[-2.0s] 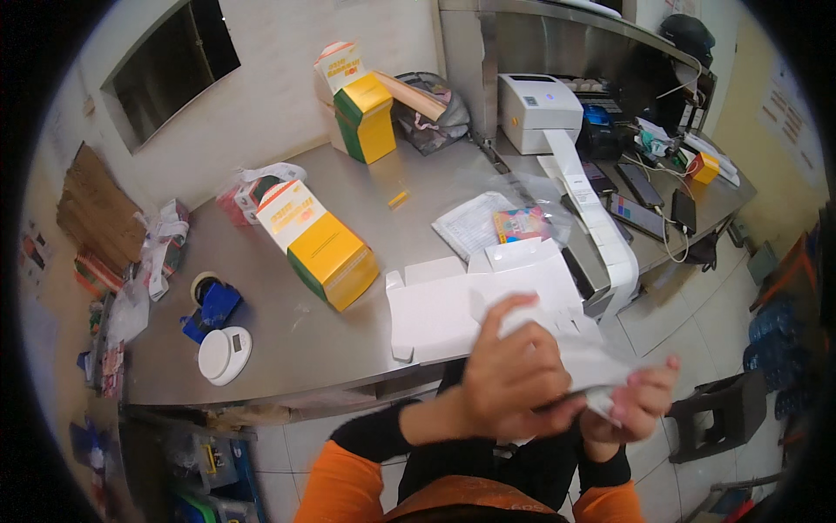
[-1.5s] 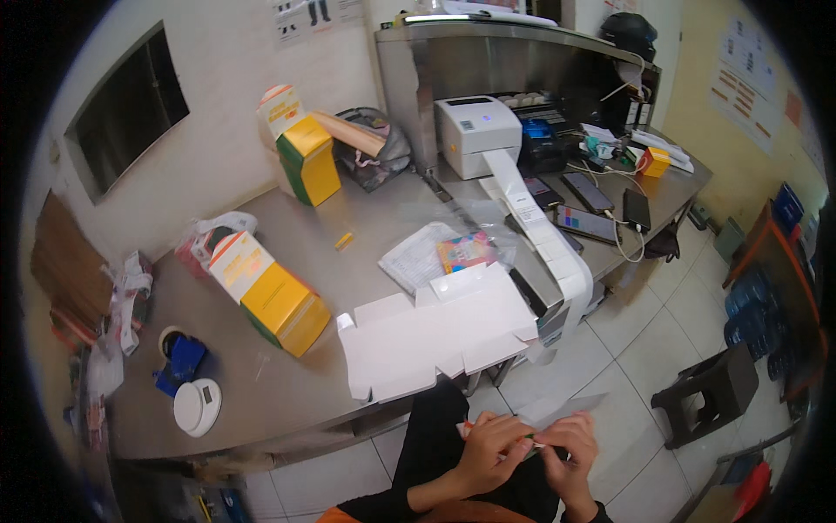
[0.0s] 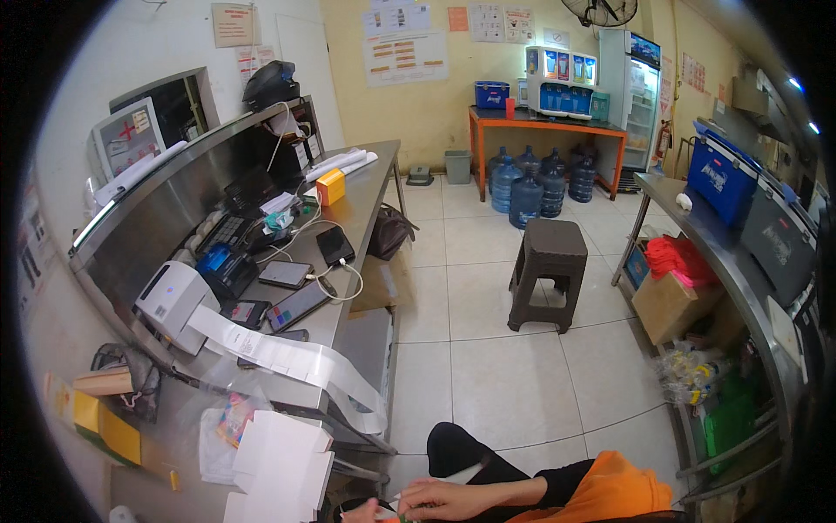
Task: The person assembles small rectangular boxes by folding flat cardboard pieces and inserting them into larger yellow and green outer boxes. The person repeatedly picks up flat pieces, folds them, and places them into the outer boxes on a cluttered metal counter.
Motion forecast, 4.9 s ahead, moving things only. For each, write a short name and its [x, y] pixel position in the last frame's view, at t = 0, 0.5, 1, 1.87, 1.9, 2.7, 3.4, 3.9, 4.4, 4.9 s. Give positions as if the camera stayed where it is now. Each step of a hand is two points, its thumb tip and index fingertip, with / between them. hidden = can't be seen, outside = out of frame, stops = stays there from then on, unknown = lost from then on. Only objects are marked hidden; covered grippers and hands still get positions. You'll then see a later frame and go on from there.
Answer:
yellow, green and orange folding carton: [425, 497] [406, 494] [404, 495] [420, 498] [415, 486] [424, 469] [435, 490] [431, 496] [423, 493] [412, 488]
left hand: [400, 511]/[372, 502] [392, 499]/[375, 497] [425, 500]/[423, 493] [403, 495]/[407, 494] [389, 491]/[394, 488] [428, 466]/[411, 454] [446, 504]/[449, 489] [437, 508]/[427, 494] [444, 498]/[440, 492] [442, 499]/[437, 491]
right hand: [409, 514]/[402, 510] [414, 476]/[403, 471] [430, 487]/[421, 489] [427, 493]/[417, 472] [428, 485]/[422, 461] [456, 457]/[448, 450] [462, 491]/[458, 484] [458, 467]/[456, 461] [446, 484]/[450, 481] [450, 489]/[444, 488]

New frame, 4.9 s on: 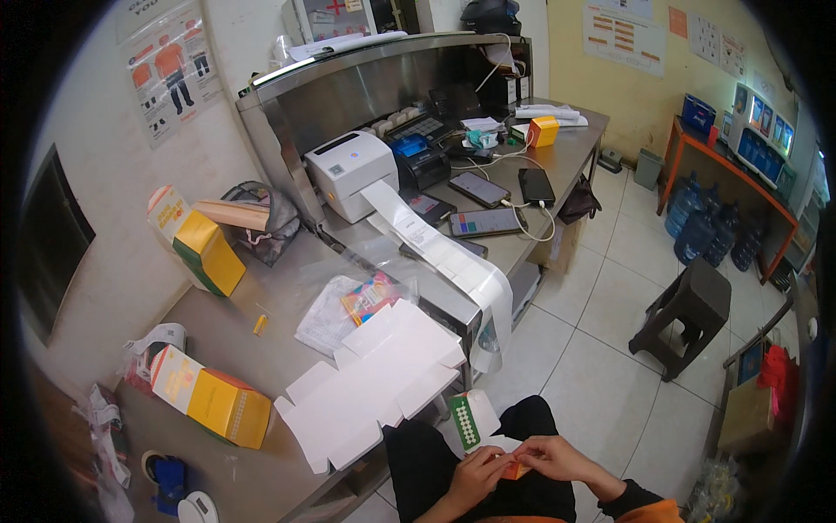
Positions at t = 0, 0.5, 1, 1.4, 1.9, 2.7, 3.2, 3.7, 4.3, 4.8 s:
yellow, green and orange folding carton: [491, 441] [501, 434] [507, 471] [504, 470] [511, 446] [493, 456] [507, 482] [507, 482] [519, 481] [518, 481]
left hand: [508, 466]/[510, 456] [458, 447]/[471, 438] [469, 477]/[477, 455] [489, 464]/[485, 462] [494, 459]/[500, 450] [456, 477]/[466, 472] [492, 486]/[501, 471] [506, 489]/[517, 479] [511, 489]/[520, 479] [511, 503]/[526, 490]
right hand: [521, 460]/[515, 456] [541, 436]/[543, 410] [521, 475]/[509, 466] [510, 469]/[503, 460] [512, 462]/[507, 457] [516, 457]/[506, 439] [511, 468]/[514, 464] [512, 472]/[508, 469] [519, 474]/[513, 474] [524, 483]/[513, 480]

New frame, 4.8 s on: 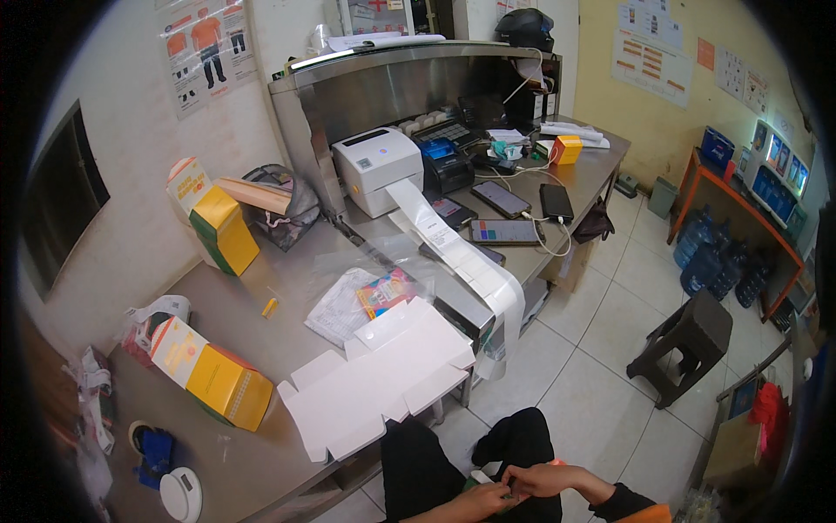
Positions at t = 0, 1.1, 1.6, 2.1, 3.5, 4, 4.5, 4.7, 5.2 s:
yellow, green and orange folding carton: [509, 489] [504, 474] [493, 491] [471, 451] [241, 382] [245, 380] [211, 373] stops
yellow, green and orange folding carton: [376, 380] [376, 380] [376, 380] [376, 380] [376, 380] [376, 380] [375, 382] [363, 377] [512, 431]
left hand: [500, 510]/[516, 499] [479, 464]/[473, 454] [471, 457]/[482, 446] [451, 480]/[443, 451] [203, 369]/[179, 350] [211, 381]/[211, 361] [169, 393]/[165, 380] [263, 441]/[254, 423] [511, 470]/[502, 470]
right hand: [515, 491]/[505, 487] [501, 455]/[503, 444] [505, 453]/[499, 439] [487, 465]/[486, 446] [195, 366]/[214, 361] [316, 444]/[305, 428] [344, 427]/[338, 420] [344, 409]/[332, 404] [531, 485]/[539, 494]

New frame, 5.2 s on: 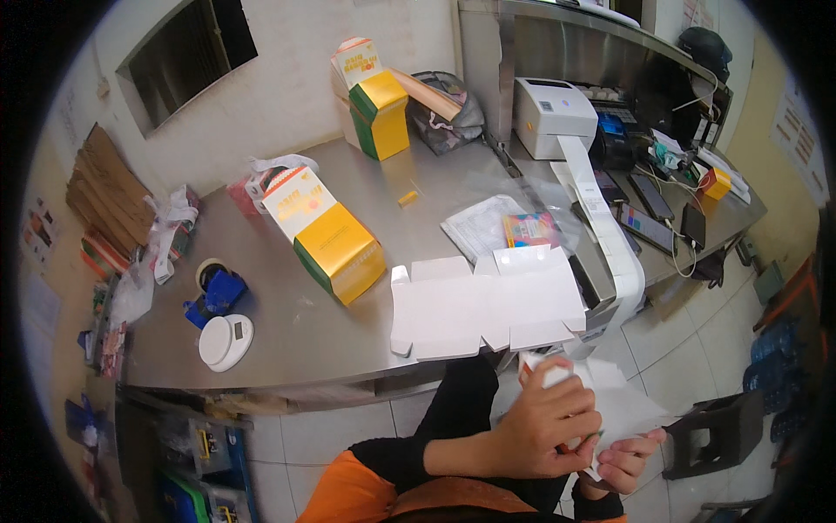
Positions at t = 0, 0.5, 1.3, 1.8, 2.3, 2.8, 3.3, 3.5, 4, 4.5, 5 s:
yellow, green and orange folding carton: [594, 405] [549, 427] [544, 433] [555, 412] [541, 421] [546, 418] [534, 442] [533, 434] [554, 425] [555, 421] [439, 397]
left hand: [589, 437]/[583, 433] [552, 431]/[548, 432] [528, 418]/[539, 412] [530, 393]/[541, 381] [541, 421]/[555, 396] [544, 426]/[526, 384] [539, 434]/[544, 420] [543, 445]/[552, 438] [569, 447]/[585, 436] [564, 449]/[580, 438] [494, 443]/[499, 427]
right hand: [583, 464]/[588, 475] [552, 435]/[561, 435] [532, 432]/[542, 429] [540, 424]/[549, 419] [537, 419]/[537, 410] [580, 419]/[565, 422] [561, 420]/[563, 420] [563, 425]/[565, 429] [587, 440]/[584, 433] [584, 446]/[579, 439] [512, 429]/[502, 427]

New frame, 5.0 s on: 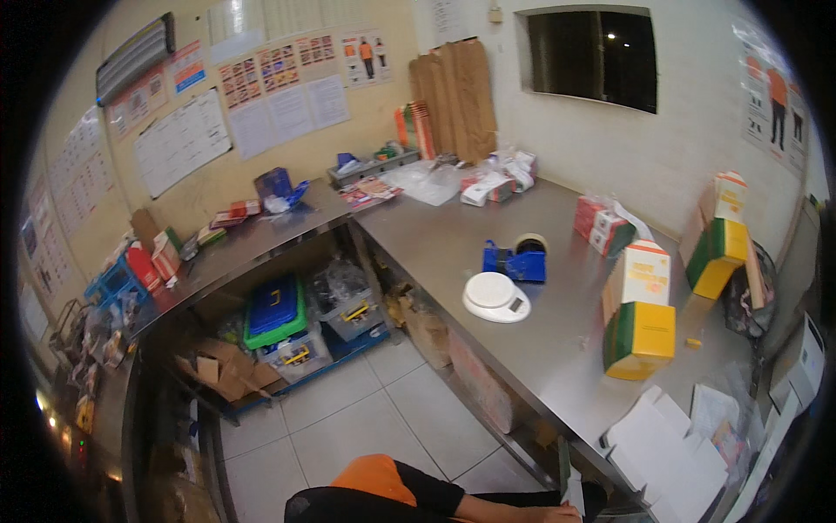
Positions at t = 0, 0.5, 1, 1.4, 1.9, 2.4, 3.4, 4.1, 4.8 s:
yellow, green and orange folding carton: [571, 488] [508, 478] [493, 476] [500, 467] [474, 464] [474, 464] [494, 477] [471, 463] [468, 471]
left hand: outside [514, 505]/[532, 496] [504, 501]/[514, 494] [499, 518]/[507, 513] [487, 522]/[488, 518] [489, 520]/[489, 513] outside outside/[493, 521] outside
right hand: outside [534, 501]/[523, 503] [522, 499]/[513, 502] [516, 504]/[508, 504] [511, 505]/[503, 506] [509, 506]/[501, 507] [507, 512]/[499, 514] [506, 515]/[499, 520] [503, 519]/[495, 521]

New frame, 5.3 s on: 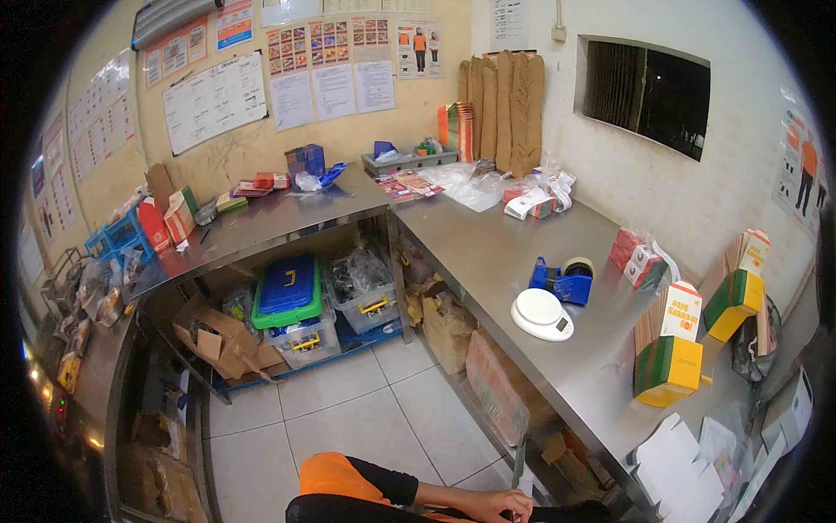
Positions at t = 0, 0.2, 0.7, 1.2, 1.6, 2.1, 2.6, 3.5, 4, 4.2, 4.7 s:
yellow, green and orange folding carton: [521, 481] [525, 470] [594, 515] outside outside outside outside outside outside outside outside

